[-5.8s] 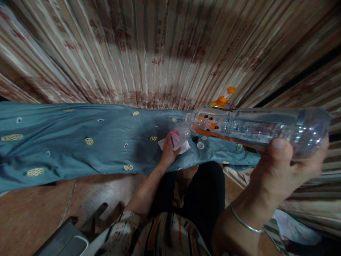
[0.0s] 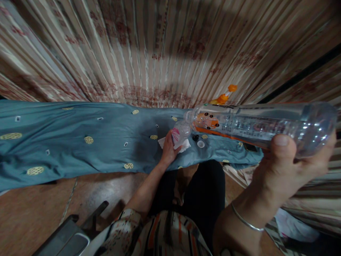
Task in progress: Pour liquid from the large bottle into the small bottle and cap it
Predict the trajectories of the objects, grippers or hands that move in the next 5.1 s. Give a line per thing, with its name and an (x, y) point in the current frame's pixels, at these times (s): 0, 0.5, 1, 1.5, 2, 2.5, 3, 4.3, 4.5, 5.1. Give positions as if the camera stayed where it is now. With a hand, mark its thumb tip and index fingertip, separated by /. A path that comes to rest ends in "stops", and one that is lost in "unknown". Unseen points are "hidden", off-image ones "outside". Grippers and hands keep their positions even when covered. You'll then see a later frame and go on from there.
large clear plastic bottle with orange label: hidden hidden (263, 125) (263, 123) (263, 122) (263, 122) (262, 121) (260, 118) stops

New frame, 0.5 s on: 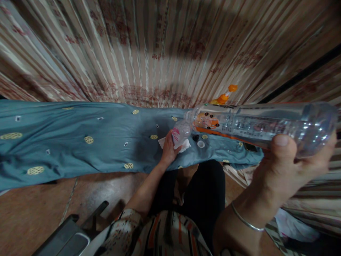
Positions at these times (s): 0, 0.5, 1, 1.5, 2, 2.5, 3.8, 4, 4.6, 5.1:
large clear plastic bottle with orange label: hidden (263, 125) (263, 123) (263, 122) (263, 122) (262, 121) (260, 118) (259, 118) stops

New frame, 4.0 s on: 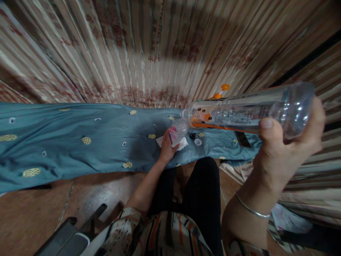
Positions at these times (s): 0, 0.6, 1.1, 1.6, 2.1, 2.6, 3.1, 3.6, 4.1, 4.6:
large clear plastic bottle with orange label: (249, 113) (249, 112) (249, 110) (248, 109) (248, 108) stops
right hand: (254, 132)/(309, 94) (256, 134)/(309, 91) (253, 136)/(312, 89) (252, 135)/(312, 86) (252, 135)/(309, 85) (252, 138)/(311, 83) (247, 138)/(311, 83) (250, 137)/(312, 82) stops

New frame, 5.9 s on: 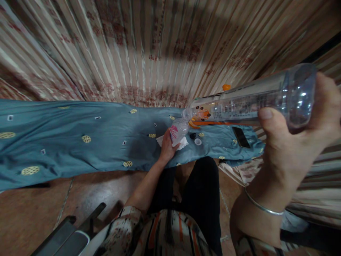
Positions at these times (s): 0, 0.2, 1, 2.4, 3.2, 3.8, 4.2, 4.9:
large clear plastic bottle with orange label: (250, 103) (250, 103) (249, 102) (216, 138) (165, 150) (121, 131) (119, 125) (121, 124)
left hand: (180, 143)/(170, 129) (180, 143)/(170, 128) (180, 143)/(170, 129) (178, 143)/(168, 128) (170, 171)/(156, 151) (138, 145)/(129, 142) (134, 141)/(119, 132) (168, 153)/(154, 133)
right hand: (255, 117)/(310, 73) (244, 126)/(312, 74) (255, 115)/(312, 69) (237, 146)/(226, 141) (180, 151)/(165, 153) (160, 159)/(158, 155) (194, 148)/(190, 146) (184, 137)/(186, 133)

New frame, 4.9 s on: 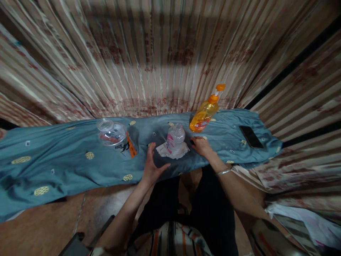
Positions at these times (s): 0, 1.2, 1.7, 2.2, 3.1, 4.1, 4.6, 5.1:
small black bottle cap: (193, 142) (181, 126) (180, 126) (180, 124) hidden (179, 126) stops
left hand: (170, 163)/(153, 143) (180, 153)/(170, 137) (180, 152)/(170, 137) (180, 152)/(170, 137) (180, 153)/(170, 137) (180, 152)/(169, 136) (181, 153)/(168, 134) (180, 149)/(170, 136)
right hand: (186, 143)/(189, 138) (180, 130)/(179, 128) (174, 130)/(178, 125) (175, 127)/(181, 124) unknown

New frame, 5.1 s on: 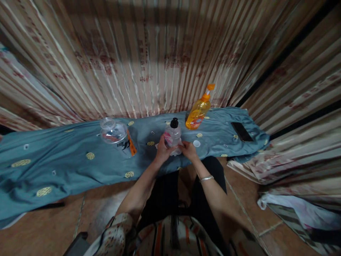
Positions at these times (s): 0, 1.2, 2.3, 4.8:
small clear bottle with pink label: (173, 136) (171, 139) stops
white paper tissue: (175, 149) (171, 125) (174, 129) (175, 130)
left hand: (178, 146)/(168, 134) (178, 151)/(166, 138) (177, 153)/(167, 141) (179, 150)/(168, 140)
right hand: (175, 147)/(179, 144) (166, 126)/(169, 124) (168, 134)/(171, 123) (169, 133)/(172, 129)

